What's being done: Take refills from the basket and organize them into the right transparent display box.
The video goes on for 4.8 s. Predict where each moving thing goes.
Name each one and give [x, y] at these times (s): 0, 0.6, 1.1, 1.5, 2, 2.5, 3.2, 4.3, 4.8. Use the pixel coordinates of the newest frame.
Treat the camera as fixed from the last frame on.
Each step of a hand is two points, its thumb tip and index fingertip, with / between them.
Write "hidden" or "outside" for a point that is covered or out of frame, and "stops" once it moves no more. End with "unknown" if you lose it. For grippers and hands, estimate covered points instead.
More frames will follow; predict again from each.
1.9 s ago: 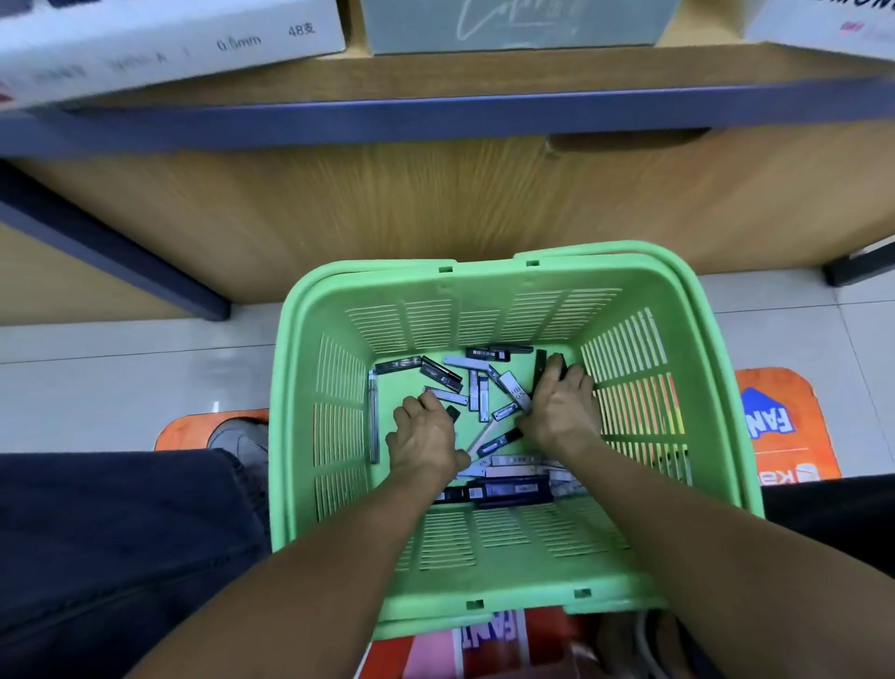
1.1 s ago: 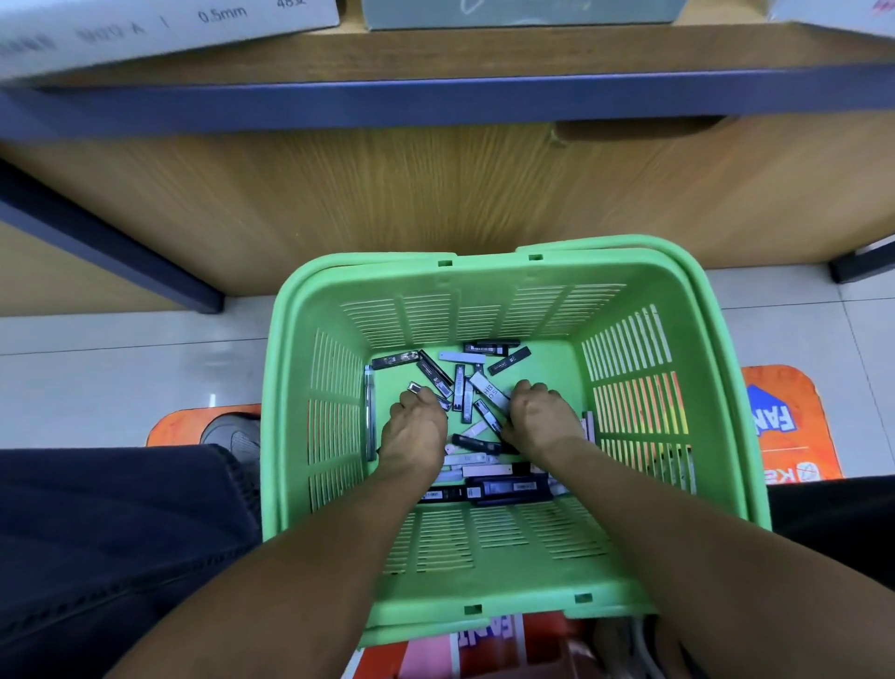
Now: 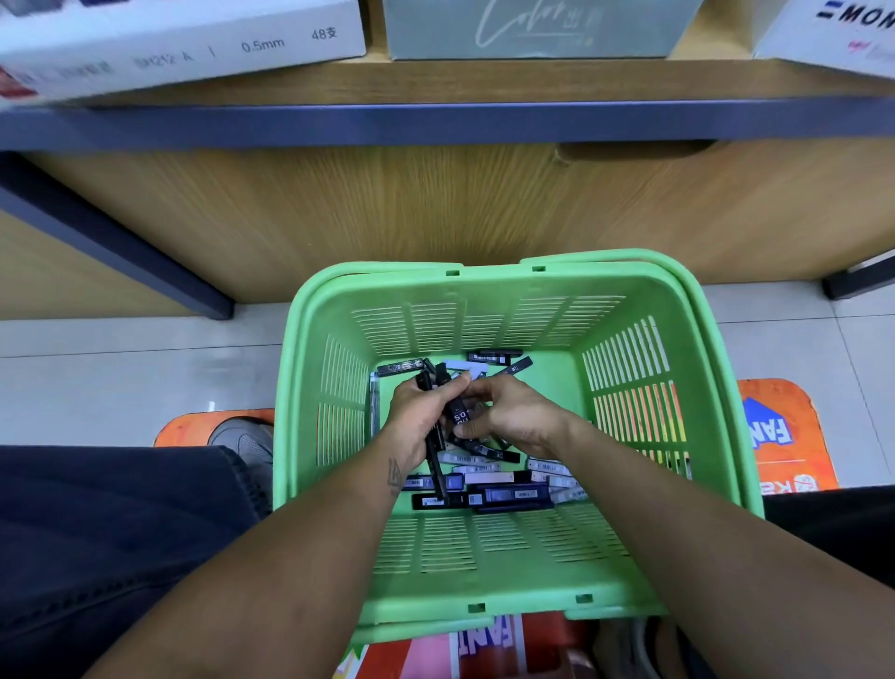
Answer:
bunch of lead refill cases: [439, 417] [430, 418] [434, 413] [444, 414] [442, 421] [442, 404] [437, 392] [271, 105] hidden
black HB 0.5 refill case: hidden hidden hidden hidden [471, 453] [512, 449] [512, 454] [498, 131] outside
left hand: [472, 377]/[453, 391] [442, 397]/[428, 400] [439, 392]/[432, 406] [465, 391]/[441, 408] [472, 373]/[439, 392] [464, 374]/[466, 382] [457, 367]/[452, 371] [410, 82]/[394, 65] unknown
right hand: [455, 432]/[455, 410] [492, 403]/[489, 342] [485, 411]/[493, 396] [465, 413]/[465, 410] [455, 412]/[457, 391] [460, 390]/[468, 381] [481, 437]/[471, 416] [566, 49]/[541, 34] unknown

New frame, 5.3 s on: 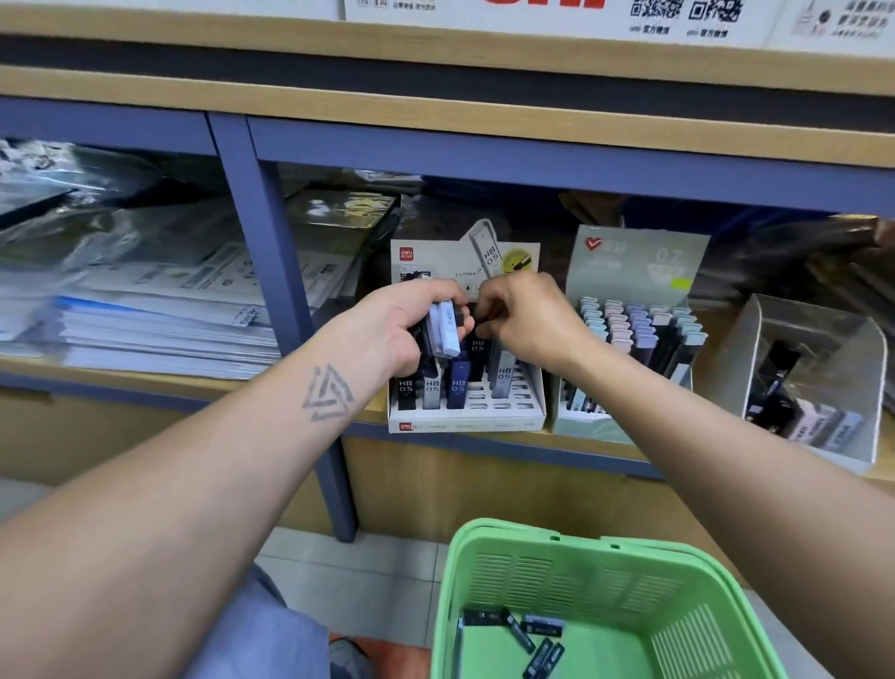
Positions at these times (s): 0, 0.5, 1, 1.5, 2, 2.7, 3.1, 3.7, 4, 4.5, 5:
bunch of lead refill cases: [441, 328] [450, 324] [502, 325] [604, 338] [766, 370] [790, 414] [798, 421] [778, 424] [777, 427] [777, 431] [756, 430]
small light blue refill case: hidden hidden [560, 313] [682, 334] [863, 394] [883, 408] [878, 409] [873, 434] [862, 438] hidden hidden
left hand: [471, 308]/[468, 307] [475, 303]/[467, 297] [534, 296]/[514, 294] [656, 329]/[628, 327] [842, 377]/[784, 353] [862, 424]/[825, 420] [870, 431]/[821, 414] [847, 427]/[804, 412] [843, 429]/[807, 413] [862, 426]/[833, 426] [842, 423]/[810, 429]
right hand: [479, 334]/[478, 325] [479, 303]/[481, 305] [564, 337]/[559, 318] [707, 333]/[708, 323] [844, 416]/[832, 372] [889, 406]/[891, 383] outside outside/[874, 409] [873, 425]/[854, 415] [844, 398]/[833, 395] [843, 414]/[833, 396]

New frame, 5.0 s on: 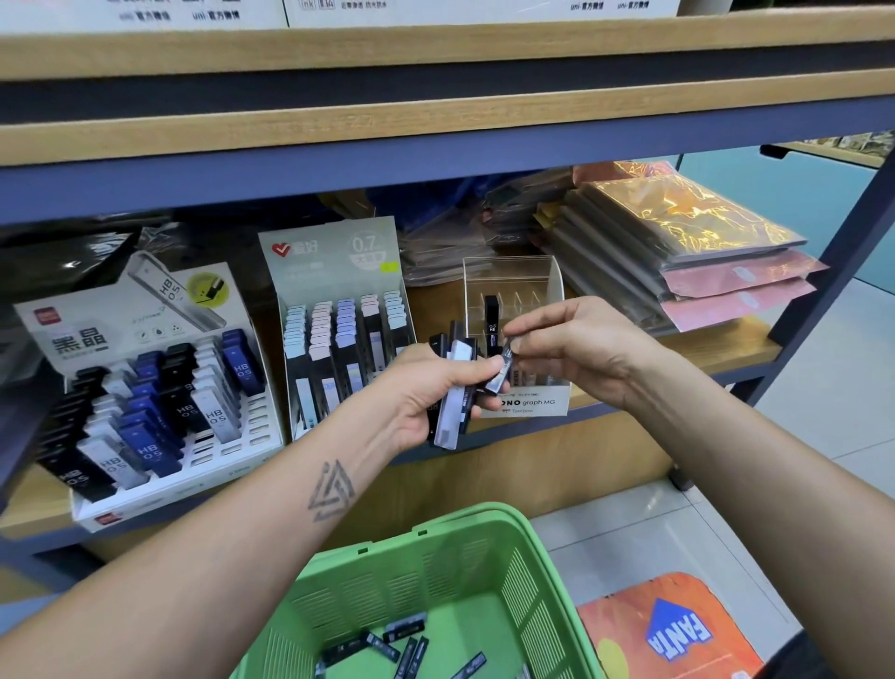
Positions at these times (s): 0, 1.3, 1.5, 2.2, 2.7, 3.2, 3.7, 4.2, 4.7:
bunch of lead refill cases: [453, 393] [438, 387] [432, 391] [413, 405] [413, 406] [416, 405] [427, 400] [418, 397] [427, 376]
small black refill case: [499, 370] [489, 348] [498, 328] [475, 364] stops
small black refill case: hidden hidden hidden hidden hidden hidden [452, 351] [477, 343] [508, 278]
left hand: [505, 366]/[500, 375] [483, 376]/[472, 369] [474, 383]/[463, 386] [452, 401]/[444, 402] [454, 403]/[445, 402] [461, 395]/[451, 397] [480, 385]/[476, 387] [459, 371]/[459, 372] [466, 350]/[465, 351]
right hand: [517, 354]/[506, 340] [507, 334]/[501, 322] [517, 315]/[515, 300] [488, 349]/[477, 352] [494, 352]/[473, 354] [483, 343]/[471, 345] [466, 334]/[458, 345] [493, 321]/[483, 314] [513, 264]/[514, 248]

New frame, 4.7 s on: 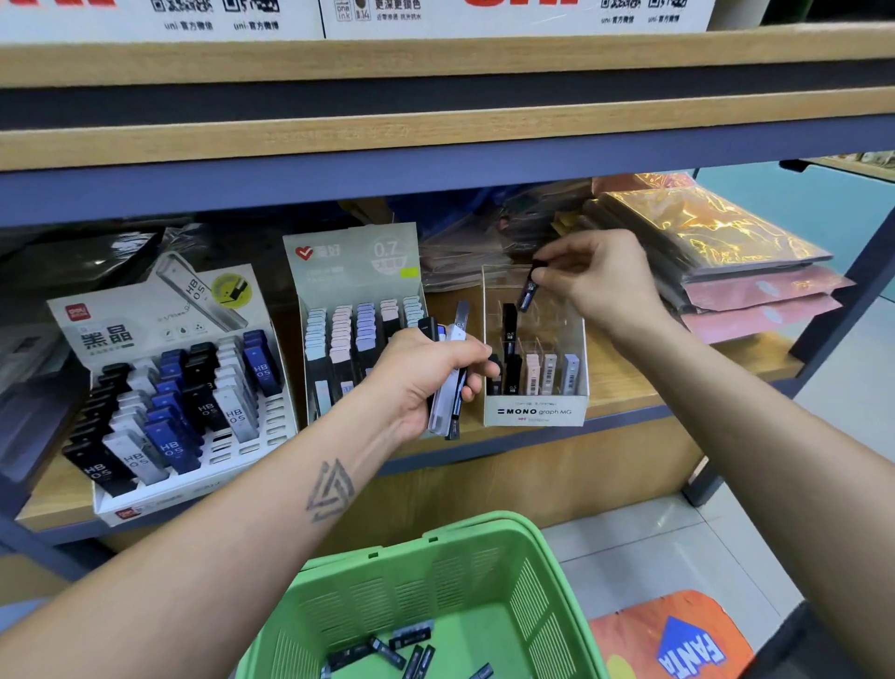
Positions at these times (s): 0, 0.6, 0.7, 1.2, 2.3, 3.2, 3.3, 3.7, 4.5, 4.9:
small black refill case: [530, 287] [512, 275] [508, 282] [508, 286] hidden hidden hidden hidden hidden [510, 275]
small black refill case: hidden hidden hidden hidden [485, 318] [502, 286] [506, 286] [496, 305] [490, 314] [490, 314]
left hand: [487, 358]/[486, 358] [492, 349]/[491, 349] [492, 348]/[491, 348] [488, 356]/[488, 358] [474, 350]/[472, 354] [480, 361]/[469, 352] [478, 363]/[468, 354] [477, 364]/[467, 356] [473, 365]/[464, 357] [496, 355]/[479, 369]
right hand: [535, 273]/[537, 257] [521, 259]/[516, 247] [515, 262]/[509, 255] [521, 270]/[512, 260] [500, 310]/[491, 291] [518, 272]/[518, 260] [520, 265]/[517, 252] [504, 282]/[497, 275] [512, 283]/[500, 284] [461, 323]/[467, 337]

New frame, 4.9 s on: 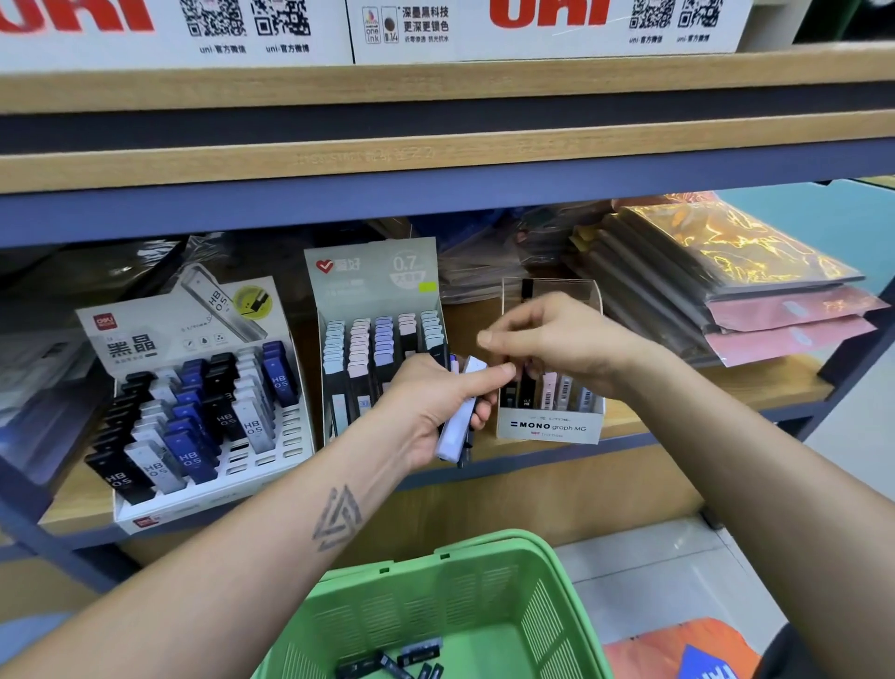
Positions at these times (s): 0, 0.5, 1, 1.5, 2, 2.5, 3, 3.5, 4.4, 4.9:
bunch of lead refill cases: [457, 410] [457, 418] [418, 381] [318, 372] [191, 358] [168, 357] [164, 360] [192, 372] [230, 367] [382, 359]
silver HB 0.5 refill case: [460, 412] [503, 361] [498, 379] [396, 322] [291, 357] [268, 415] [263, 427] [257, 430] [254, 438] [254, 438]
left hand: [516, 375]/[498, 388] [502, 353]/[501, 379] [476, 348]/[458, 355] [346, 313]/[340, 328] [207, 336]/[227, 328] [185, 338]/[208, 333] [183, 334]/[198, 332] [205, 343]/[224, 340] [265, 331]/[260, 332] [410, 311]/[408, 322]
right hand: [481, 341]/[486, 356] [531, 330]/[521, 326] [517, 387]/[490, 362] [426, 305]/[423, 286] [290, 326]/[285, 317] [246, 392]/[244, 386] [249, 403]/[239, 396] [241, 405]/[229, 407] [234, 357]/[262, 340] [424, 325]/[409, 330]

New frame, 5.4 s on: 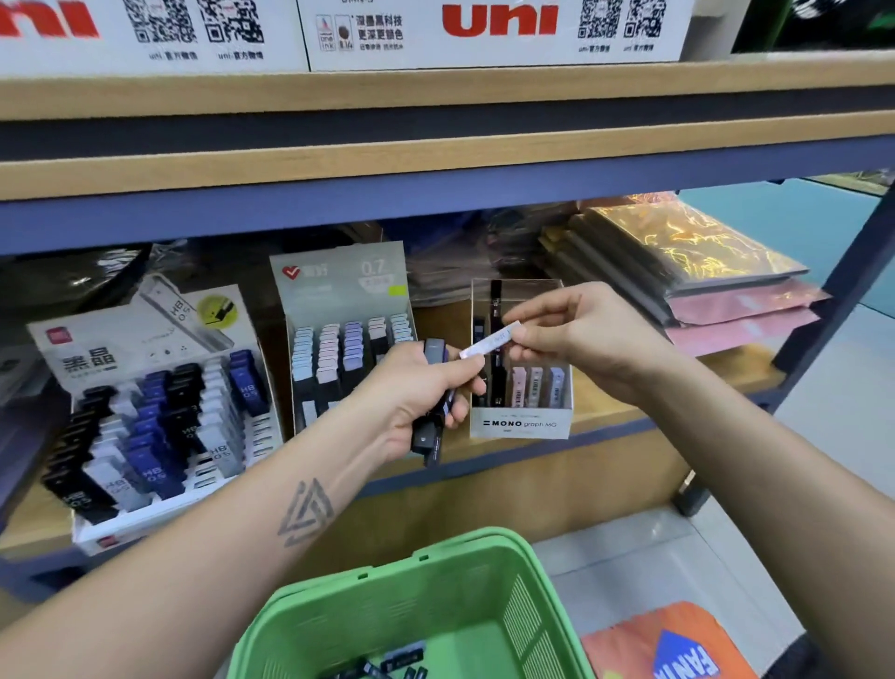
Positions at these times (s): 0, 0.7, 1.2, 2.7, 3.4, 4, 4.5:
bunch of lead refill cases: [432, 402] [444, 397] [459, 402] [463, 435] [441, 423] [429, 410] [437, 409]
small pale pink refill case: [491, 340] [517, 351] [523, 345] [520, 387] [521, 393] [522, 399] hidden
small dark refill case with blue label: hidden hidden hidden [485, 425] [496, 376] [496, 370] [493, 391]
left hand: [479, 364]/[475, 373] [485, 363]/[487, 362] [504, 364]/[507, 373] [494, 417]/[502, 405] [480, 410]/[493, 401] [476, 398]/[471, 385] [487, 396]/[479, 383]
right hand: [515, 339]/[507, 326] [532, 365]/[523, 341] [535, 336]/[533, 322] [516, 368]/[512, 367] [506, 374]/[498, 347] [519, 397]/[503, 363] [499, 407]/[492, 385]

